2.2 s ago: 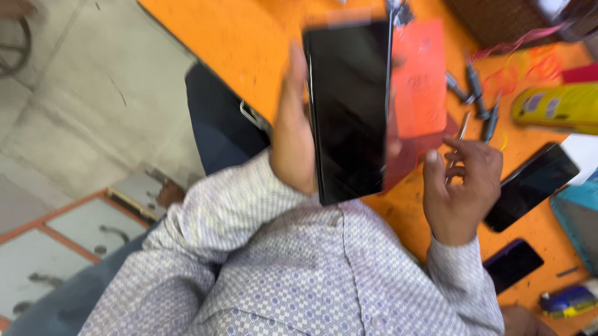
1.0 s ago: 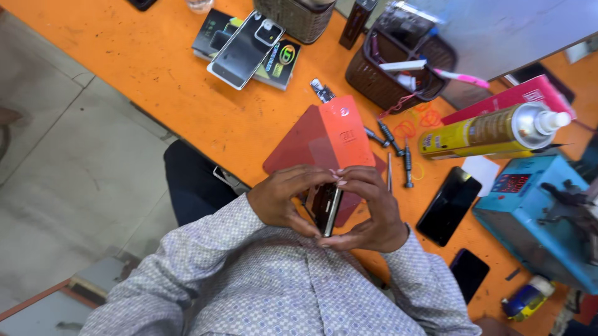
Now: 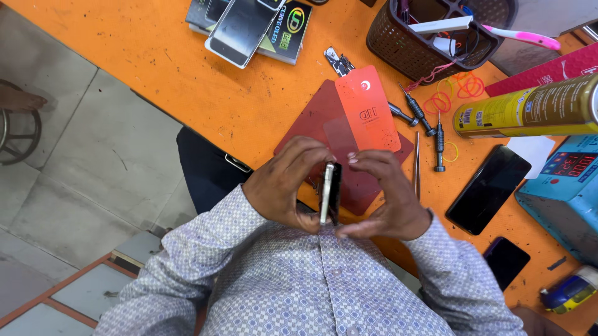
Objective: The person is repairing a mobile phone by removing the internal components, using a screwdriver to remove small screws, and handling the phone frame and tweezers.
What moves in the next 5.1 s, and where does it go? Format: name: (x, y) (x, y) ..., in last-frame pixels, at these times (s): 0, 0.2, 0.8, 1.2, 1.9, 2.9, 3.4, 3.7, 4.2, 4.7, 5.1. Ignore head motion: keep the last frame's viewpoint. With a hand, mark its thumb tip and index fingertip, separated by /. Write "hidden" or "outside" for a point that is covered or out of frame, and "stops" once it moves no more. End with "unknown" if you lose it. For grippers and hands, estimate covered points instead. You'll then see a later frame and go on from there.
phone body with silver frame: (326, 193) (326, 195) (319, 200) (324, 205) (320, 170) (335, 146) (337, 151) (337, 151) (333, 147) stops
phone display panel with copper backing: (335, 193) (337, 195) (329, 200) (336, 203) (335, 170) (351, 142) (350, 146) (353, 142) (358, 139) stops
left hand: (324, 217)/(327, 157) (329, 218)/(330, 155) (331, 217)/(328, 158) (330, 222)/(330, 164) (328, 210)/(330, 140) (335, 184)/(333, 106) (339, 195)/(349, 123) (338, 192)/(347, 115) (335, 181)/(347, 124) (331, 177)/(346, 122) (327, 175)/(345, 122)
right hand: (335, 234)/(350, 164) (326, 215)/(336, 155) (332, 213)/(331, 155) (330, 216)/(334, 158) (330, 208)/(333, 149) (333, 199)/(332, 137) (334, 196)/(344, 137) (334, 197)/(341, 125) (350, 192)/(336, 142) (352, 192)/(341, 143) (354, 192)/(345, 145)

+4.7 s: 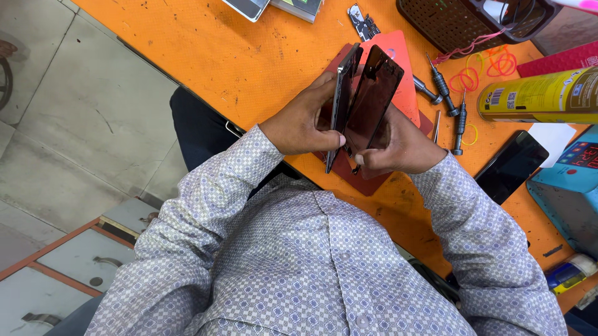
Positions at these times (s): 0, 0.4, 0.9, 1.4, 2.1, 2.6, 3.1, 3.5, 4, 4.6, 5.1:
phone body with silver frame: (342, 107) (341, 108) (347, 98) (343, 94) (335, 101) (333, 105) (330, 105) (327, 105) (307, 110) (310, 83) (354, 127)
phone display panel with copper backing: (373, 103) (374, 104) (369, 99) (369, 99) (366, 104) (366, 105) (367, 101) (386, 102) (453, 129) (512, 180) (396, 279)
left hand: (340, 140)/(360, 80) (336, 139)/(359, 80) (356, 133)/(345, 60) (346, 132)/(346, 83) (351, 120)/(344, 104) (349, 122)/(341, 106) (349, 120)/(348, 116) (343, 118)/(345, 105) (329, 126)/(325, 97) (334, 108)/(333, 75) (327, 89)/(384, 124)
right hand: (361, 158)/(352, 106) (363, 159)/(355, 108) (354, 142)/(360, 140) (350, 128)/(354, 130) (353, 128)/(356, 134) (357, 126)/(357, 125) (355, 113)/(359, 111) (365, 115)/(370, 121) (433, 145)/(432, 142) (495, 202)/(494, 180) (400, 295)/(399, 290)

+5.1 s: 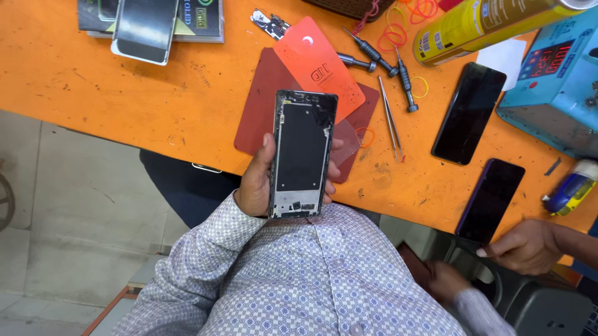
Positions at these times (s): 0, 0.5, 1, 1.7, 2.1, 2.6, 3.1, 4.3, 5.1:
phone body with silver frame: (302, 155) (309, 165) (320, 165) (296, 141) (281, 134) (268, 137) (272, 146) (293, 153) (296, 148)
left hand: (261, 130)/(334, 140) (288, 140)/(332, 163) (231, 128)/(297, 119) (258, 128)/(320, 112) (265, 131)/(301, 110) (278, 138)/(283, 118) (294, 155)/(281, 122) (280, 140)/(299, 115) (254, 125)/(309, 110)
right hand: (422, 279)/(420, 273) (393, 230)/(396, 211) (338, 201)/(347, 138) (318, 190)/(307, 171) (308, 193)/(310, 178) (315, 183)/(314, 178) (328, 171)/(331, 166) (330, 203)/(329, 202) (400, 256)/(398, 245)

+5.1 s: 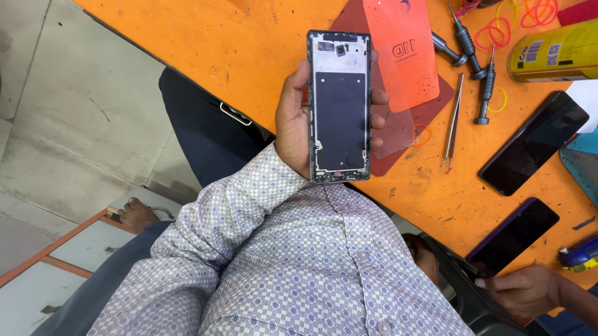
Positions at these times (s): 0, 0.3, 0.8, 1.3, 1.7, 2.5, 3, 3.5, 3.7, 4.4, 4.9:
phone body with silver frame: (339, 106) (347, 113) (350, 121) (353, 128) (356, 132) (358, 138) (330, 127) (331, 108) (339, 120) (340, 142) (331, 149)
blue electric rotary tool with metal tip: (579, 255) (579, 255) (579, 255) (579, 255) (579, 255) (579, 255) (579, 255) (579, 255) outside (458, 209) (411, 141)
left hand: (298, 63)/(368, 63) (310, 69)/(372, 75) (326, 82)/(372, 94) (341, 91)/(374, 110) (346, 95)/(381, 123) (348, 102)/(391, 131) (302, 78)/(359, 96) (320, 57)/(372, 86) (324, 74)/(376, 98) (328, 108)/(375, 130) (315, 120)/(361, 135)
right hand: (390, 240)/(391, 229) (378, 217)/(379, 209) (407, 220)/(414, 208) (350, 197)/(350, 183) (348, 193)/(349, 185) (398, 185)/(394, 181) (425, 241)/(420, 231) outside (579, 208)/outside (457, 221)/(442, 173) (422, 171)/(407, 122)

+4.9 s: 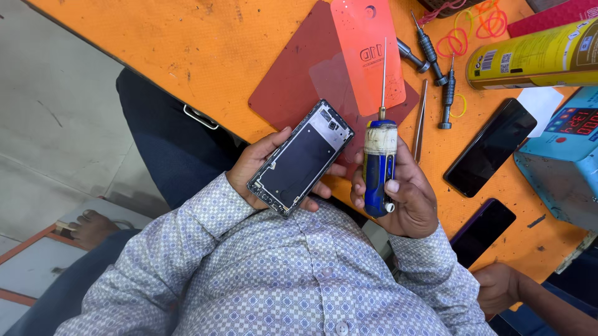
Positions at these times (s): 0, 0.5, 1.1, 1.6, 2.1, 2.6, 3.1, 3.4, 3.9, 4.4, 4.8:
blue electric rotary tool with metal tip: (380, 166) (384, 179) (369, 169) (368, 168) (367, 168) (364, 164) (365, 167) (366, 167) (362, 167) stops
right hand: (391, 183)/(377, 130) (391, 191)/(389, 144) (375, 187)/(374, 147) (376, 189)/(374, 149) (375, 191)/(373, 150) (372, 188)/(369, 146) (374, 191)/(369, 151) (376, 189)/(371, 149) (373, 189)/(366, 149) stops

